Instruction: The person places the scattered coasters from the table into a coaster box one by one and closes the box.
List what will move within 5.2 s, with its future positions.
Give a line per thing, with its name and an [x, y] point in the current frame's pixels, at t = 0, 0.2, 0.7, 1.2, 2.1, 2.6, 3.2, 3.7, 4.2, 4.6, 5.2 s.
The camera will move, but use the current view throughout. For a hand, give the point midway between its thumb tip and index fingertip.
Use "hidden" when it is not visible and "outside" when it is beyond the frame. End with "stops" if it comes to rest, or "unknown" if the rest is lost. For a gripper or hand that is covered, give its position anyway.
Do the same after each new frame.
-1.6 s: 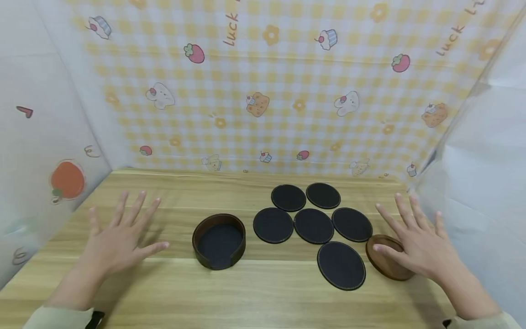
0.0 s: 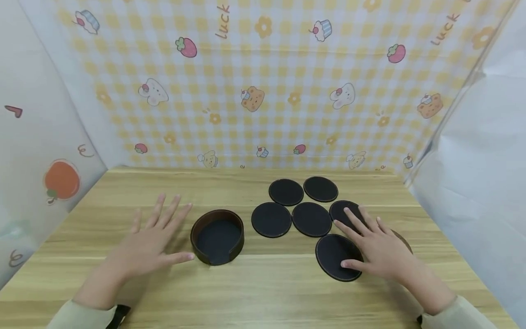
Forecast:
black round coaster: [339, 258] [339, 258] [339, 258] [337, 257] [334, 255] [326, 253] [304, 244] [285, 235] [262, 230] [243, 225] [218, 232]
left hand: [188, 229] [194, 229] [201, 228] [203, 228] [204, 231] stops
right hand: [335, 244] [333, 248] [329, 255] [332, 261] [332, 261] [323, 259] [301, 250] [280, 242] [257, 236] [238, 232] [214, 236]

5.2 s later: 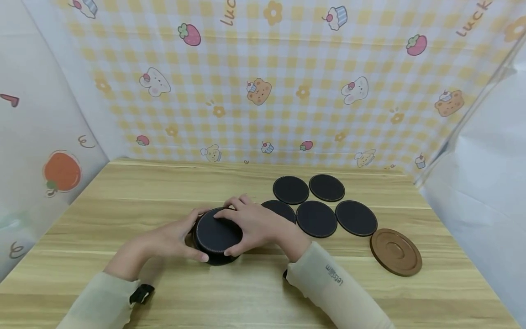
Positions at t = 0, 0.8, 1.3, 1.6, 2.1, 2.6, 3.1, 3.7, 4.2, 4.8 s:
black round coaster: [280, 211] [280, 211] [280, 211] [273, 220] [273, 218] [274, 221] [275, 222] [274, 221] [271, 220] [256, 221]
right hand: [216, 236] [230, 227] [260, 219] [266, 221] [269, 223] [269, 225] [269, 226] [270, 226] [267, 225] [253, 226]

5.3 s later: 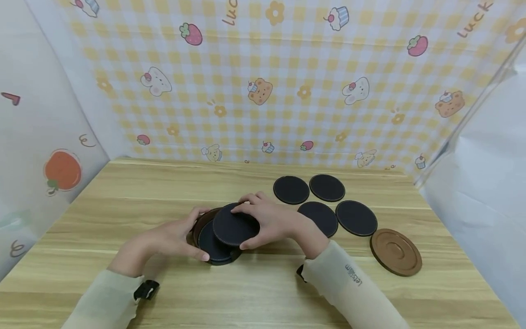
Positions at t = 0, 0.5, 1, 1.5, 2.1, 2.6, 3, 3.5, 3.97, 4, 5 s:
black round coaster: [236, 225] [223, 230] [219, 231] [220, 236] [220, 240] stops
right hand: [232, 230] [219, 235] [214, 237] [216, 236] [247, 228] [289, 224] [307, 221] [314, 223] stops

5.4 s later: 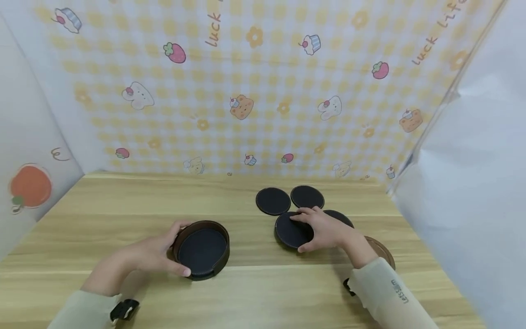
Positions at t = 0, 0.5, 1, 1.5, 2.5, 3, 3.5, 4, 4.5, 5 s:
black round coaster: [295, 229] [288, 231] [276, 226] [254, 226] [218, 238] [205, 241] [201, 243] [203, 249] stops
right hand: [292, 235] [284, 237] [272, 232] [249, 232] [213, 245] [202, 248] [197, 248] [213, 239] [242, 223] [259, 211]

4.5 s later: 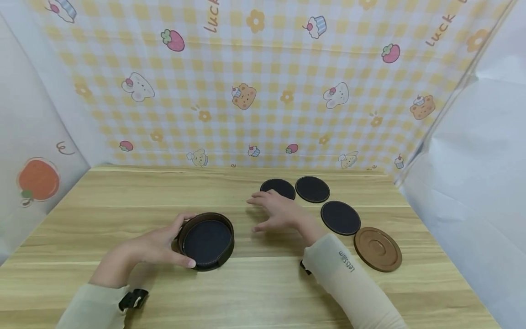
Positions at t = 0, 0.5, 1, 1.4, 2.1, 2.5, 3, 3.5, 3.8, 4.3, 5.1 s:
black round coaster: [278, 190] [278, 190] [276, 192] [276, 193] [277, 195] [275, 198] [274, 202] [267, 207] [259, 211] [238, 220] [208, 237]
right hand: [246, 217] [262, 204] [269, 199] [271, 196] [272, 200] [272, 204] [271, 208] [264, 213] [256, 218] [235, 229] [205, 246]

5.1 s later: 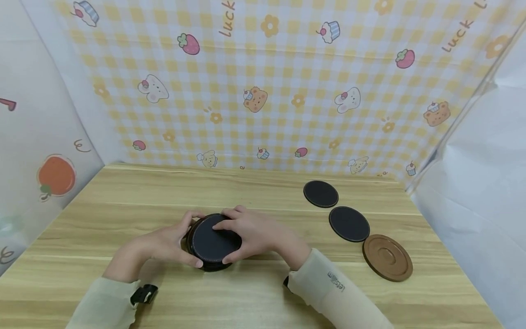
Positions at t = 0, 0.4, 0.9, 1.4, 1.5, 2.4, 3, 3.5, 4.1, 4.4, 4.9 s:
black round coaster: [321, 194] [321, 194] [321, 194] [321, 194] [321, 194] [321, 194] [317, 192] [318, 193] [316, 195] [313, 197] [304, 199]
right hand: [214, 246] [212, 247] [209, 246] [223, 235] [228, 232] [293, 202] [304, 194] [308, 194] [308, 196] [305, 199] [296, 201]

